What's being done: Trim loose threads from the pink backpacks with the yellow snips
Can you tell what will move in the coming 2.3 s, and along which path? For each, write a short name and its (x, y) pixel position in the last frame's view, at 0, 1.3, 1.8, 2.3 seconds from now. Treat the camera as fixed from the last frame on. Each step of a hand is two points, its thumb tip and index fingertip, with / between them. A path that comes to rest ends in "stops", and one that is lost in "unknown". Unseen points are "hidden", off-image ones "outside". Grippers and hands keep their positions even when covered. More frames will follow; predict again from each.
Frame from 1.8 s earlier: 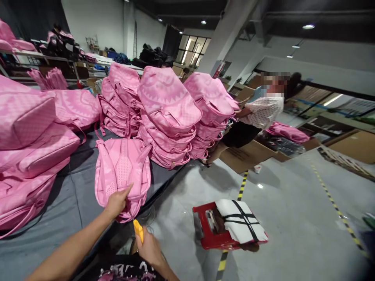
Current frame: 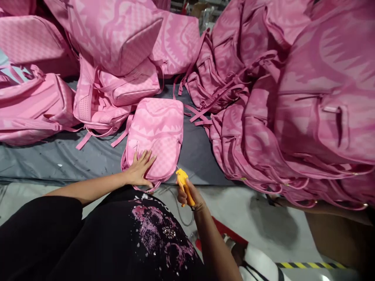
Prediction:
yellow hand tool with metal tip: (183, 183) hidden (186, 149) (179, 175)
small pink backpack: (155, 140) (163, 139) (157, 134) (158, 133)
left hand: (153, 183)/(155, 155) (182, 125)/(172, 126) (173, 120)/(164, 128) (177, 121)/(166, 127)

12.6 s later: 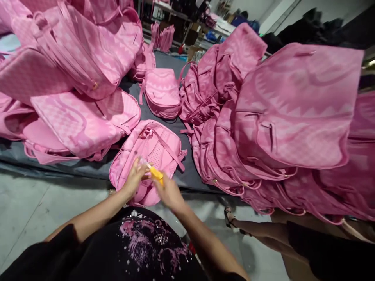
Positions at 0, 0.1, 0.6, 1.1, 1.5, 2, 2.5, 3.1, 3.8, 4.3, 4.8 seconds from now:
yellow hand tool with metal tip: (156, 174) (156, 186) (197, 149) (200, 126) (195, 115) (172, 148) (197, 139) (221, 163) (183, 189) (166, 180) (174, 182)
small pink backpack: (148, 158) (148, 158) (151, 157) (166, 139) (165, 138) (162, 138) (161, 139) (162, 140) (166, 141) (165, 140) (167, 136)
left hand: (142, 163)/(141, 156) (152, 160)/(155, 157) (144, 172)/(143, 155) (152, 152)/(145, 142) (143, 146)/(143, 148) (135, 143)/(140, 152) (156, 159)/(152, 146) (166, 162)/(165, 160) (140, 144)/(141, 147) (146, 145)/(152, 150) (142, 137)/(154, 147)
right hand: (153, 176)/(154, 169) (156, 191)/(155, 181) (195, 147)/(192, 149) (195, 126)/(193, 132) (191, 118)/(192, 123) (175, 139)/(180, 142) (194, 137)/(197, 139) (212, 171)/(215, 179) (183, 193)/(186, 195) (167, 183)/(170, 184) (172, 184)/(175, 187)

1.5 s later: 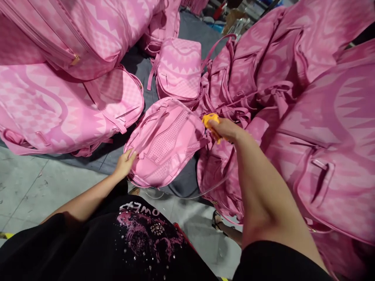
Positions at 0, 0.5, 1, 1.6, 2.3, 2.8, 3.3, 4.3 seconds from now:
yellow hand tool with metal tip: (211, 123) (169, 163) (205, 156) (229, 200) (174, 207) (158, 192) (166, 196) (149, 215)
left hand: (136, 151)/(137, 151) (127, 146)/(132, 156) (149, 169)/(147, 152) (161, 173)/(160, 169) (133, 146)/(134, 151) (141, 148)/(147, 154) (137, 138)/(150, 152) (151, 179)/(167, 171)
right hand: (205, 126)/(205, 131) (176, 153)/(181, 158) (202, 154)/(205, 156) (214, 205)/(215, 216) (173, 213)/(176, 214) (157, 196)/(161, 196) (162, 199)/(165, 202) (146, 222)/(147, 222)

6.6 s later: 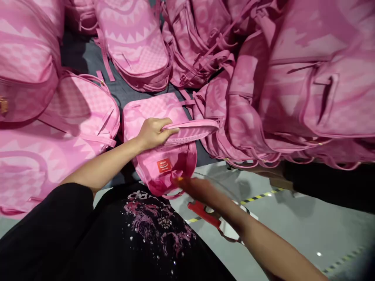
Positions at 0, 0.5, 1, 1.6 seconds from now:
yellow hand tool with metal tip: (179, 180) (194, 183) (175, 165) (179, 165)
small pink backpack: (159, 142) (155, 139) (169, 145) (174, 142)
left hand: (181, 131)/(169, 136) (169, 123)/(163, 130) (189, 138)/(178, 141) (197, 152)/(183, 146)
right hand: (180, 181)/(181, 178) (189, 179)/(193, 183) (177, 159)/(173, 169) (177, 160)/(179, 170)

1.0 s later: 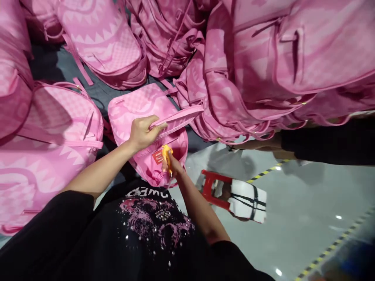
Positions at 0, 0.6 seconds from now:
left hand: (166, 123)/(159, 129) (175, 135)/(164, 133)

